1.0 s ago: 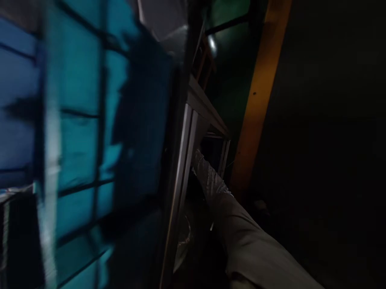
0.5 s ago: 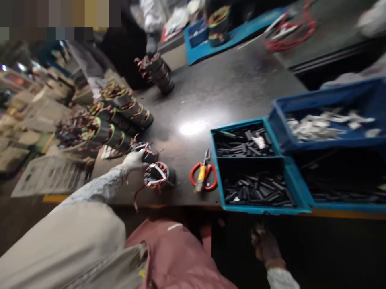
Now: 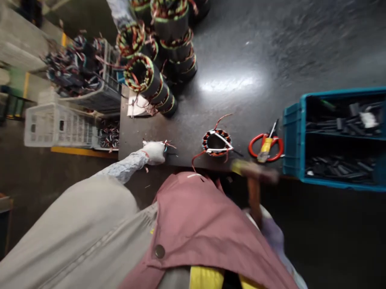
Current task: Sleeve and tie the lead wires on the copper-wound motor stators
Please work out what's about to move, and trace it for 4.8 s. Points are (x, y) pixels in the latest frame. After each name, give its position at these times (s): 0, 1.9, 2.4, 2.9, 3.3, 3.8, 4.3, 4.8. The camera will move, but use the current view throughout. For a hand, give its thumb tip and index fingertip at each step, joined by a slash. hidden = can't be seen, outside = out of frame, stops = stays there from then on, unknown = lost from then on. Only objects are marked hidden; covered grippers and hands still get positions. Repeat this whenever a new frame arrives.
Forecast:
wooden-handled mallet: (255, 186) (185, 149) (184, 152) (192, 150) (188, 145) (186, 151) (207, 184) (251, 140)
copper-wound motor stator: (159, 152) hidden hidden (154, 142) (158, 140) (158, 152) (160, 146) (171, 130)
right hand: (233, 202)/(229, 187) (189, 168)/(191, 157) (190, 169)/(192, 157) (188, 165)/(191, 161) (187, 164)/(191, 154) (190, 171)/(194, 158) (211, 203)/(213, 190) (246, 157)/(253, 152)

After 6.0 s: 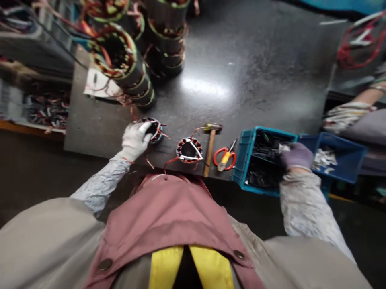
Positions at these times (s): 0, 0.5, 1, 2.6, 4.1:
wooden-handled mallet: (210, 144) (210, 144) (210, 144) (229, 168) hidden
copper-wound motor stator: (149, 131) (147, 128) (145, 128) (177, 146) (161, 139)
left hand: (151, 134)/(150, 123) (158, 143)/(159, 130) (158, 143)/(159, 131) (180, 166)/(195, 151) (164, 152)/(168, 143)
right hand: (284, 148)/(281, 150) (168, 128)/(172, 127) (164, 126)/(167, 125) (220, 209)/(224, 198) (222, 197)/(215, 192)

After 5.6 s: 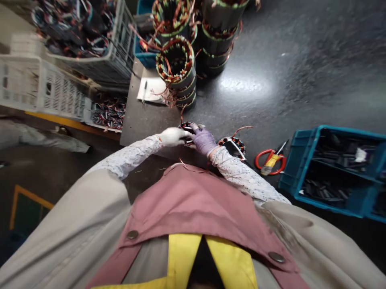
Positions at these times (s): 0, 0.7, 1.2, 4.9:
right hand: (190, 144)/(186, 130) (189, 147)/(188, 142) (209, 118)/(198, 119) (226, 157)/(226, 151)

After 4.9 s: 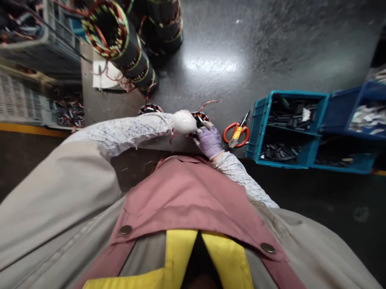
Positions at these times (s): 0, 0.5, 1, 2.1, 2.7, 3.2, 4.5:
copper-wound motor stator: (150, 112) (150, 112) (150, 112) (150, 112) (150, 112) (150, 112) (147, 119)
copper-wound motor stator: (198, 123) (196, 125) (182, 129) (195, 123) (184, 122) (182, 126) (182, 126)
bunch of black insulating sleeves: hidden hidden hidden hidden (308, 93) (175, 152) (127, 156)
right hand: (194, 139)/(194, 133) (217, 135)/(214, 128) (189, 92)/(184, 99) outside (294, 98)/(300, 97) (166, 138)/(179, 142) (144, 117)/(151, 116)

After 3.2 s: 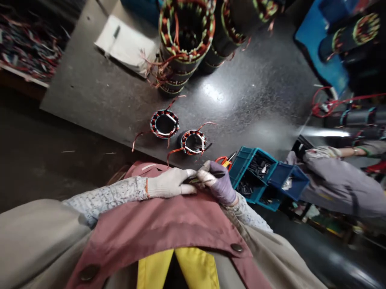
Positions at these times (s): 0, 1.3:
bunch of black insulating sleeves: (196, 178) (123, 157)
left hand: (190, 188)/(195, 181) (132, 141)/(138, 143)
right hand: (202, 168)/(208, 173) (161, 121)/(166, 122)

